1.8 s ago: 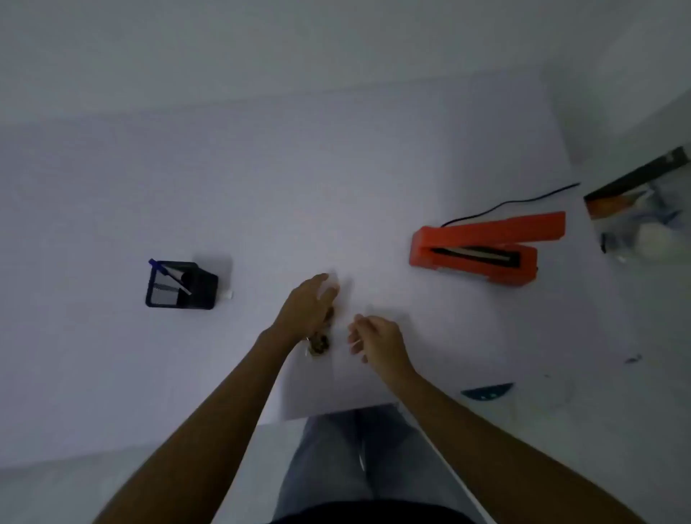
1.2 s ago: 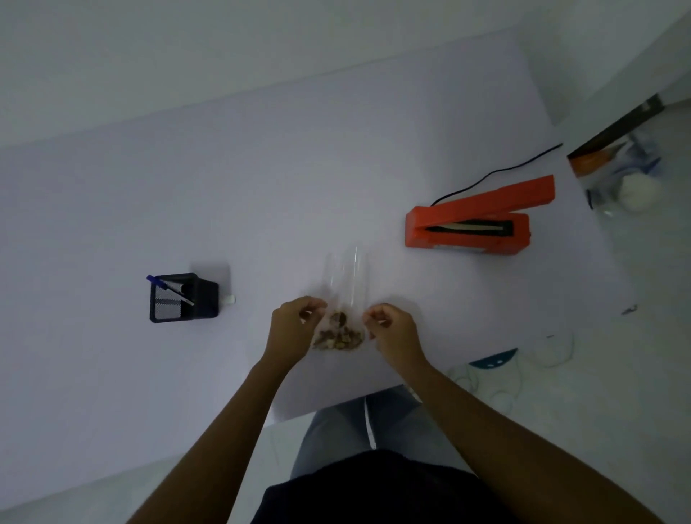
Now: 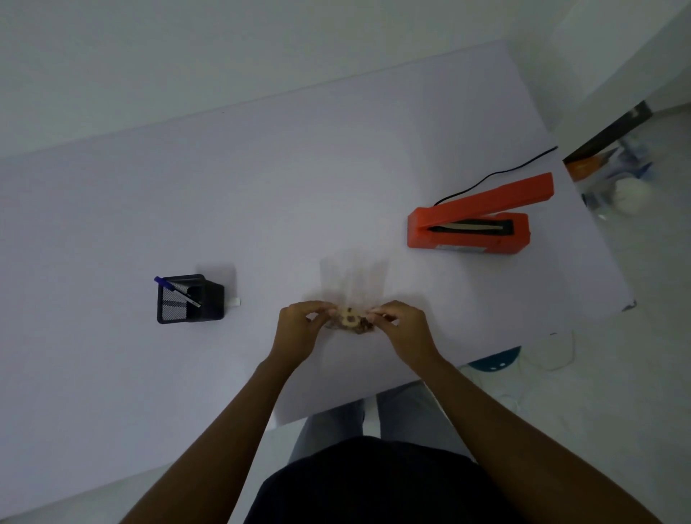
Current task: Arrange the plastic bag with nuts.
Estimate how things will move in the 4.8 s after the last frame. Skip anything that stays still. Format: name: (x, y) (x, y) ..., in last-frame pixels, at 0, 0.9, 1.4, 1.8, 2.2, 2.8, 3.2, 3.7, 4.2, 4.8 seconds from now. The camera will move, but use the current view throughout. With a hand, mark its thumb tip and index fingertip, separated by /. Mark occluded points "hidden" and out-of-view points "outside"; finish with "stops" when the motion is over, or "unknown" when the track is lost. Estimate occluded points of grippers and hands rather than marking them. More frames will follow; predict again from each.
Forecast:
clear plastic bag of nuts: (352, 303) (352, 305) (356, 303) (356, 298) (355, 303) (357, 319) (360, 319) (361, 316) (356, 324) (361, 304)
left hand: (332, 311)/(335, 307) (349, 330)/(348, 315) (345, 324)/(343, 317) (333, 317)/(337, 314) (330, 319)/(337, 322) (331, 322)/(321, 336) (341, 343)/(340, 335) (375, 351)/(359, 327) (384, 353)/(359, 318) (386, 359)/(363, 319)
right hand: (370, 317)/(369, 310) (367, 319)/(365, 310) (367, 320)/(368, 314) (370, 319)/(372, 316) (378, 320)/(378, 321) (368, 333)/(381, 344) (370, 334)/(385, 347) (380, 320)/(390, 337) (366, 293)/(352, 303) (384, 239)/(372, 248)

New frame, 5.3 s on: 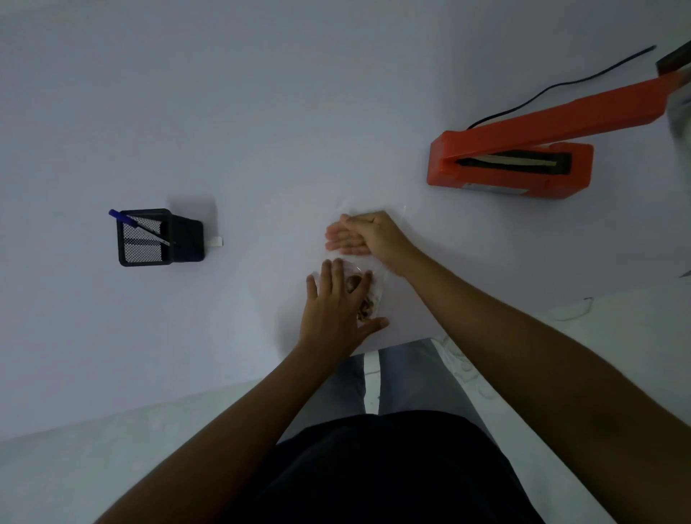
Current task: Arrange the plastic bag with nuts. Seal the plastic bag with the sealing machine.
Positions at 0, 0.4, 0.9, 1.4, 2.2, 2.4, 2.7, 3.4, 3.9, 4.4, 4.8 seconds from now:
clear plastic bag of nuts: (356, 265) (358, 254) (356, 269) (359, 253) (361, 252) (362, 251) (356, 268) (358, 255) (368, 265) (451, 233) (505, 222)
left hand: (387, 317)/(365, 269) (389, 322)/(367, 268) (393, 329)/(376, 267) (393, 329)/(374, 268) (395, 331)/(375, 268) (396, 329)/(376, 266) (397, 330)/(376, 266) (397, 329)/(376, 266) (372, 246)/(336, 232) (433, 207)/(438, 219) (491, 183)/(487, 195)
right hand: (345, 217)/(331, 233) (359, 164)/(343, 178) (375, 235)/(354, 248) (388, 190)/(369, 207) (396, 185)/(373, 201) (401, 171)/(378, 186) (369, 226)/(349, 244) (370, 241)/(380, 204) (382, 244)/(383, 239) (486, 212)/(476, 217) (541, 191)/(529, 199)

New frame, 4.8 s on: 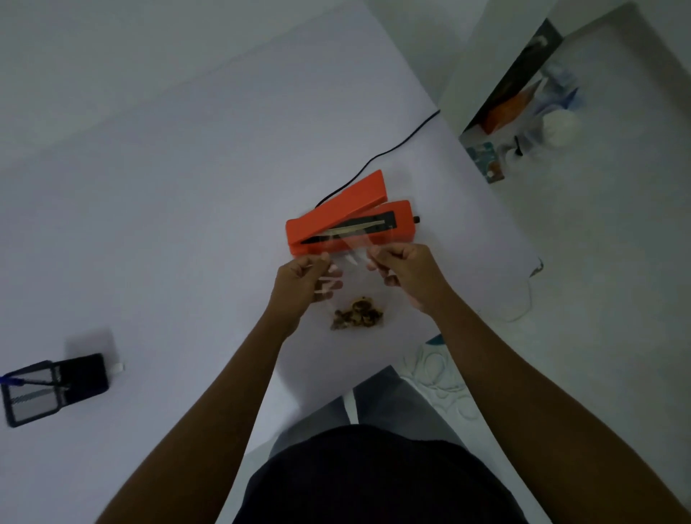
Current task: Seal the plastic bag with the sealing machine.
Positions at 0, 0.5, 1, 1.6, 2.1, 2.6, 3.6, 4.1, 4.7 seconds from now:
left hand: (327, 257)/(334, 265) (322, 253)/(330, 259) (325, 247)/(331, 253) (326, 247)/(331, 257) (324, 243)/(329, 250) stops
right hand: (374, 251)/(370, 258) (368, 240)/(366, 253) (364, 239)/(367, 255) (371, 242)/(370, 253) (370, 240)/(368, 251) (370, 239)/(368, 249) (368, 237)/(365, 246) (368, 236)/(366, 245) (409, 200)/(404, 218)

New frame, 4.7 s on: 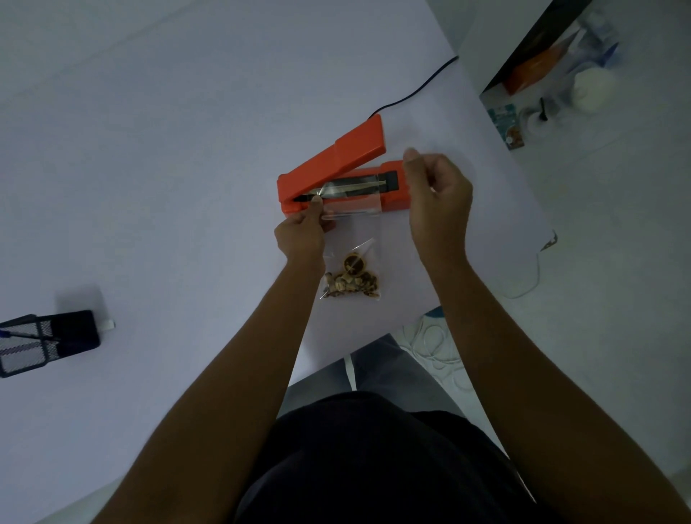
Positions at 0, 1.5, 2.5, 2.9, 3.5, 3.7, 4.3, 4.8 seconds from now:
left hand: (317, 201)/(322, 210) (321, 206)/(327, 219) (320, 205)/(327, 218) (320, 205)/(326, 217) (319, 200)/(326, 213) (318, 201)/(326, 214) (314, 198)/(327, 211) (321, 189)/(317, 185)
right hand: (413, 156)/(406, 177) (405, 171)/(409, 174) (406, 169)/(412, 171) (405, 171)/(410, 171) (385, 138)/(394, 144) (326, 129)/(346, 128) (407, 177)/(416, 148) (402, 201)/(415, 162)

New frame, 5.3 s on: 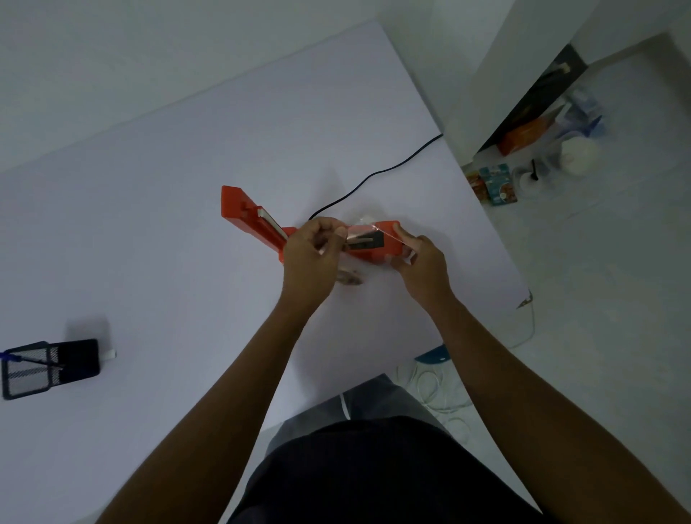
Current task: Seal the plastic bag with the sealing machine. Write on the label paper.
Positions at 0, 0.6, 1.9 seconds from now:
clear plastic bag of nuts: (354, 254) (257, 295) (199, 328)
left hand: (337, 230)/(342, 231) (214, 277)/(224, 277) (150, 351)/(151, 344)
right hand: (387, 256)/(399, 224) (304, 320)/(273, 301) (216, 326)/(228, 313)

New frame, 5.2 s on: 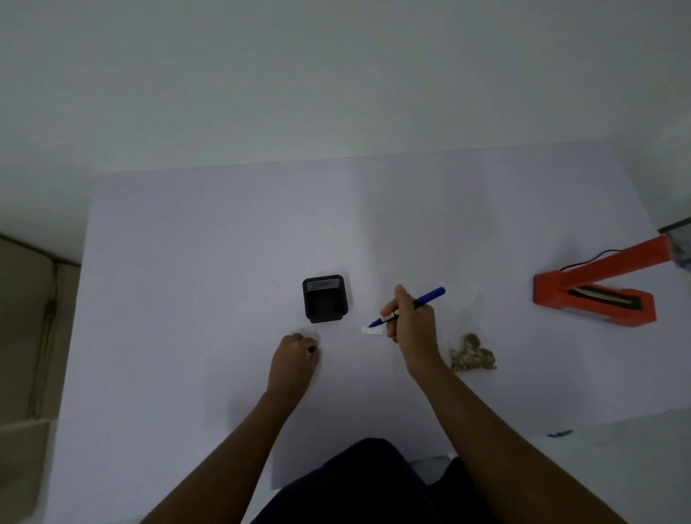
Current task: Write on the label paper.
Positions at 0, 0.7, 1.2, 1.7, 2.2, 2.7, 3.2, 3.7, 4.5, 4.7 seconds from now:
blue marker pen: (407, 308) (414, 330) (404, 339) (384, 344) (384, 352) (400, 329) (395, 334) (395, 343) stops
left hand: (316, 351)/(314, 352) (362, 344)/(356, 331) (370, 335)/(366, 334) (364, 342)/(362, 329) (373, 347)/(369, 346) (380, 352)/(377, 354) (376, 346)/(369, 351) stops
right hand: (400, 288)/(386, 315) (408, 315)/(392, 324) (390, 332)/(389, 323) (380, 342)/(373, 330) (388, 345)/(376, 336) (386, 311)/(379, 331) (383, 319)/(372, 329) (382, 334)/(386, 352) stops

